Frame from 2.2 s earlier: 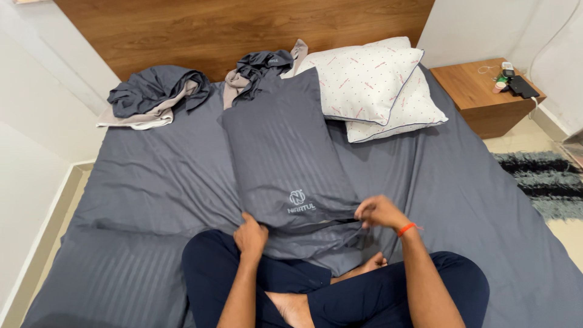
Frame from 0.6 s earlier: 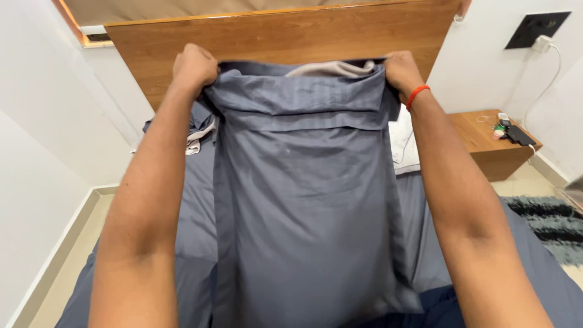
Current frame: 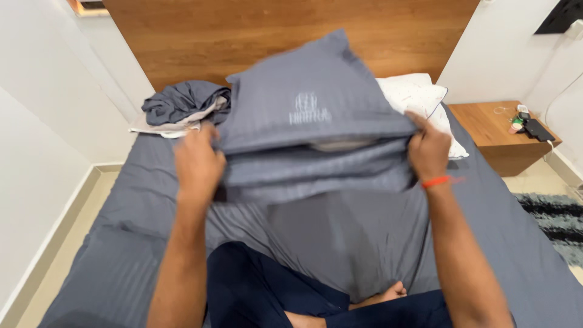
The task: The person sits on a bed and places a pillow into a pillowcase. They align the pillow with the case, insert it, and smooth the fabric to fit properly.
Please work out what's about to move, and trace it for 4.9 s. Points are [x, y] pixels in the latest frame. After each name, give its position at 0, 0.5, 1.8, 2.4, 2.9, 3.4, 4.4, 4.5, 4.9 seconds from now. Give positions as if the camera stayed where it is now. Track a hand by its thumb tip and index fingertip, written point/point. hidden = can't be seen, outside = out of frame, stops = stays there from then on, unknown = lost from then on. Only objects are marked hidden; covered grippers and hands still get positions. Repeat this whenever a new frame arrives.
pillow in grey striped pillowcase with logo: [310, 114] [304, 173] [306, 171] [300, 172] [300, 170] [301, 177] [327, 165] [340, 166] [368, 193]
left hand: [217, 150]/[213, 135] [265, 231]/[265, 224] [310, 223]/[306, 224] [310, 233]/[305, 233] [314, 243]/[308, 242] [305, 246]/[301, 246] [227, 211]/[237, 196] [205, 211]/[233, 194] [277, 201]/[274, 206]
right hand: [423, 134]/[409, 113] [381, 220]/[373, 201] [353, 214]/[347, 209] [345, 229]/[343, 225] [345, 236]/[341, 232] [362, 226]/[364, 228] [367, 173]/[379, 172] [387, 177]/[396, 169] [344, 221]/[339, 223]

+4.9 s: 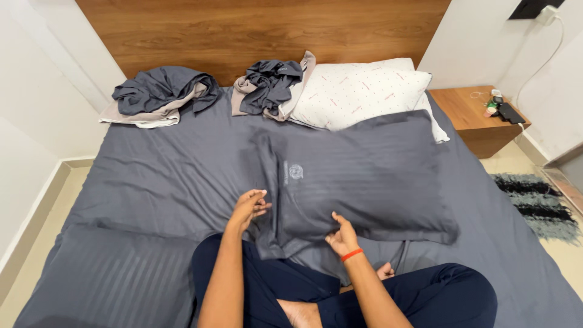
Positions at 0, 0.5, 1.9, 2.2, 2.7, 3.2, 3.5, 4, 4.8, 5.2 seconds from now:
pillow in grey striped pillowcase with logo: [355, 182] [345, 190] [316, 162] [318, 162] [313, 161] [319, 166] [315, 165] stops
left hand: [264, 193]/[262, 198] [249, 187]/[245, 193] [239, 198]/[236, 196] [240, 200]/[238, 197] [235, 197]/[230, 195] [248, 192]/[244, 182] [250, 173]/[247, 160] [261, 170]/[258, 162] [254, 189]/[236, 190] [260, 199]/[243, 198]
right hand: [332, 211]/[327, 214] [321, 214]/[319, 215] [255, 201]/[255, 201] [252, 198]/[255, 193] [242, 189]/[246, 182] [267, 144]/[268, 139] [265, 133]/[266, 134] [259, 133]/[260, 135] [270, 131]/[268, 126] [268, 130]/[269, 131]

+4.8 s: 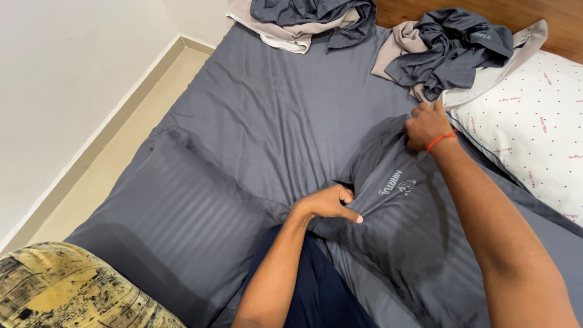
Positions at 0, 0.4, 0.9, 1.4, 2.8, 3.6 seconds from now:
pillow in grey striped pillowcase with logo: [451, 232] [450, 235] [452, 233] [454, 236] [455, 230] [478, 237]
left hand: [360, 222]/[336, 207] [358, 235]/[337, 216] [360, 242]/[338, 219] [358, 241]/[342, 225] [345, 220]/[332, 198] [362, 176]/[349, 142]
right hand: [414, 141]/[414, 132] [411, 137]/[411, 138] [419, 149]/[410, 143] [415, 142]/[418, 142] [409, 139]/[425, 133] [400, 204]/[433, 176]

